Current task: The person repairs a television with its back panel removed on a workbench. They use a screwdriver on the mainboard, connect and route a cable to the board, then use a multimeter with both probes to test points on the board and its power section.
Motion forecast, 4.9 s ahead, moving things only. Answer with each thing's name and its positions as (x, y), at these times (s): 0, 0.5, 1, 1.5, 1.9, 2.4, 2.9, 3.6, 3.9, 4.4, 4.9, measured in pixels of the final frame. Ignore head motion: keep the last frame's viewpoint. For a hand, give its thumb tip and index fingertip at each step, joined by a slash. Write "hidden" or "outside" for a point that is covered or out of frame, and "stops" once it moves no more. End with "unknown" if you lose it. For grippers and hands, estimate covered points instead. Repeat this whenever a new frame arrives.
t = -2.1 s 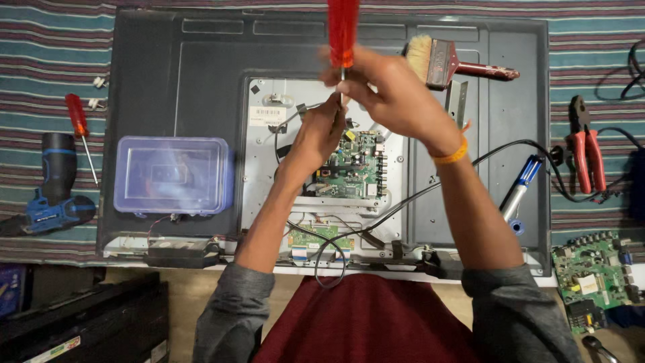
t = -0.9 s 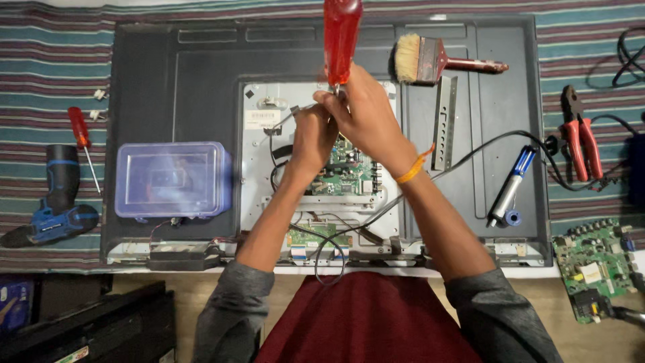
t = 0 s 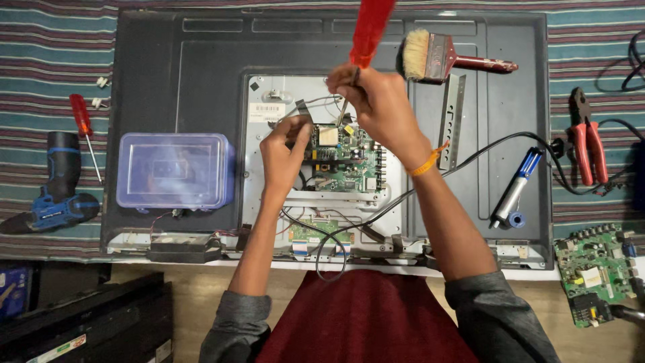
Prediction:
long red-handled screwdriver: (359, 63) (352, 63) (532, 46) (494, 145) (486, 153) stops
thin black connector wire: (307, 103) (307, 103) (307, 103) (307, 103) (304, 115) (319, 106) (324, 102) (314, 101) (315, 99) (342, 108) (366, 115)
left hand: (307, 127)/(306, 120) (308, 128)/(306, 122) (335, 152)/(329, 145) (331, 140)/(329, 130) (360, 115)/(359, 110) (369, 120)/(365, 118) (365, 123)/(364, 120) (367, 119)/(363, 112) (318, 71)/(313, 66) (300, 71)/(301, 66) (368, 111)/(369, 109)
right hand: (333, 83)/(332, 80) (337, 90)/(342, 84) (483, 87)/(477, 86) (481, 164)/(492, 166) (458, 152)/(471, 143) (436, 158)/(441, 152) (437, 162)/(441, 155) (430, 154)/(433, 149) (388, 113)/(389, 108) (353, 84)/(352, 74) (371, 122)/(371, 117)

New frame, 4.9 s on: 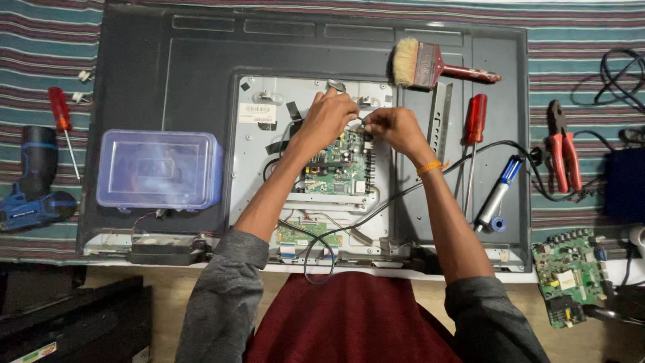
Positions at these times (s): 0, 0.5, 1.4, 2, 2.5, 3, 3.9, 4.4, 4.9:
flat black ribbon cable: (324, 164) (324, 164) (324, 164) (310, 165) (318, 165) stops
thin black connector wire: (358, 119) (350, 121) (319, 123) (313, 122) stops
left hand: (359, 115)/(360, 113) (351, 110)/(351, 109) (291, 98)/(291, 96) (302, 187)/(296, 182) (299, 178)/(297, 177) (301, 181)/(301, 183) (302, 187)/(303, 181) (302, 185)/(303, 182) (305, 195)/(302, 192)
right hand: (362, 126)/(361, 121) (359, 128)/(359, 123) (361, 130)/(363, 125) (330, 178)/(331, 169) (321, 189)/(321, 182) (319, 185)/(319, 179) (318, 182)/(319, 179) (318, 185)/(320, 180) (322, 187)/(318, 181)

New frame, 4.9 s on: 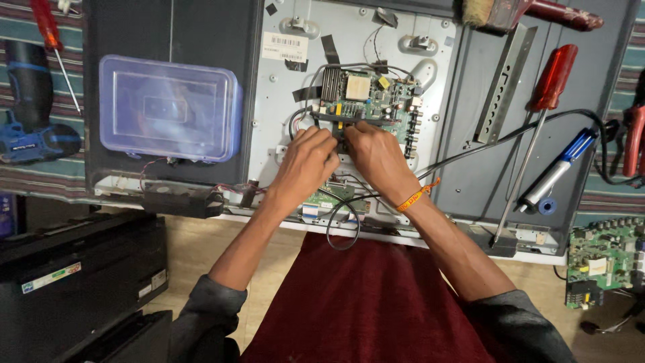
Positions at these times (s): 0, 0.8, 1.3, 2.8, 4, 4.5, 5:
flat black ribbon cable: (355, 120) (389, 119) (381, 137) (352, 133) stops
left hand: (335, 154)/(332, 150) (375, 123)/(382, 110) (375, 137)/(377, 128) (362, 150)/(362, 140) (380, 157)/(372, 154) (365, 152)/(366, 169) (361, 151)/(371, 173)
right hand: (355, 146)/(351, 138) (402, 125)/(402, 110) (392, 142)/(392, 133) (390, 144)/(386, 136) (386, 155)/(381, 155) (379, 163)/(373, 150) (388, 155)/(384, 157)

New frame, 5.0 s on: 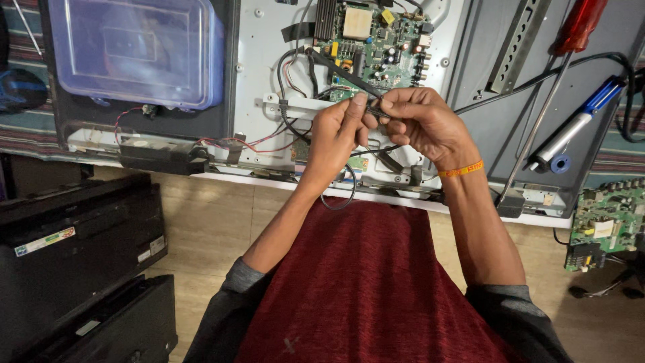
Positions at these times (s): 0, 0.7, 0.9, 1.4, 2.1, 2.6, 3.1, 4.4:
flat black ribbon cable: (346, 74) (353, 66) (351, 67) (345, 72) (345, 73) (327, 74) (322, 89) (328, 85)
left hand: (359, 97)/(370, 125) (338, 109)/(337, 104) (310, 108)/(308, 98) (278, 102)/(272, 103) (304, 98)/(298, 96) (377, 105)/(379, 85) (370, 110)/(370, 102) (406, 107)/(393, 103)
right hand: (390, 104)/(385, 107) (394, 93)/(395, 92) (398, 88)/(398, 80) (390, 90)/(391, 81) (389, 89)/(388, 82) (398, 94)/(391, 88) (394, 103)/(389, 94) (438, 99)/(441, 89)

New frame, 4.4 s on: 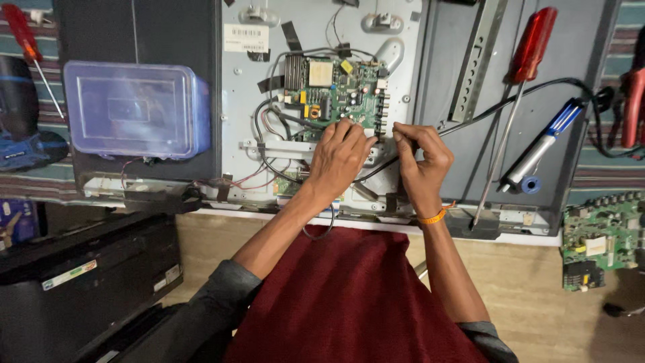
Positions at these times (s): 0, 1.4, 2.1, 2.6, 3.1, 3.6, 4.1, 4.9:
flat black ribbon cable: (307, 123) (324, 134) (311, 125) stops
left hand: (373, 141)/(362, 139) (315, 144)/(310, 130) (257, 103)/(253, 95) (259, 92)/(257, 91) (274, 98)/(273, 99) (281, 97)/(279, 99) (252, 83)/(253, 81) (320, 198)/(321, 190)
right hand: (399, 134)/(399, 126) (343, 145)/(344, 131) (358, 145)/(356, 137) (364, 143)/(362, 136) (378, 128)/(379, 120) (390, 119)/(394, 104) (410, 130)/(411, 119) (395, 193)/(391, 178)

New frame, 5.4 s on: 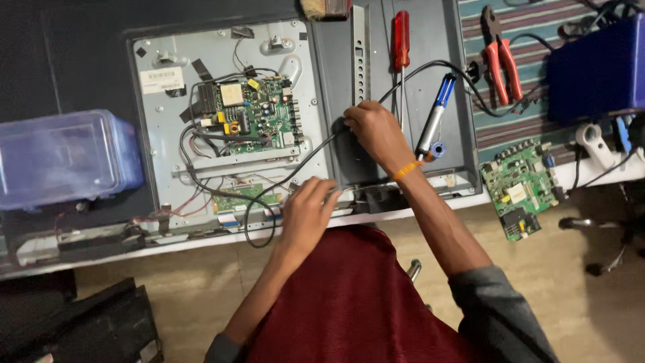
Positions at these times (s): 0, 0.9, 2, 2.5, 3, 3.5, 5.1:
red-handled pliers: (499, 56) (499, 56) (497, 56) outside outside stops
black power cord with plug: (388, 93) (370, 111) (390, 99) (390, 99) (390, 95) (405, 92) (518, 63)
left hand: (339, 192)/(334, 185) (347, 173)/(343, 168) (376, 213)/(371, 203) (367, 220)/(362, 214) (390, 195)/(386, 187) (424, 212)/(425, 203) outside
right hand: (350, 122)/(349, 114) (371, 94)/(363, 90) (486, 75)/(512, 35) outside (488, 58)/(496, 59) outside/(567, 13) outside

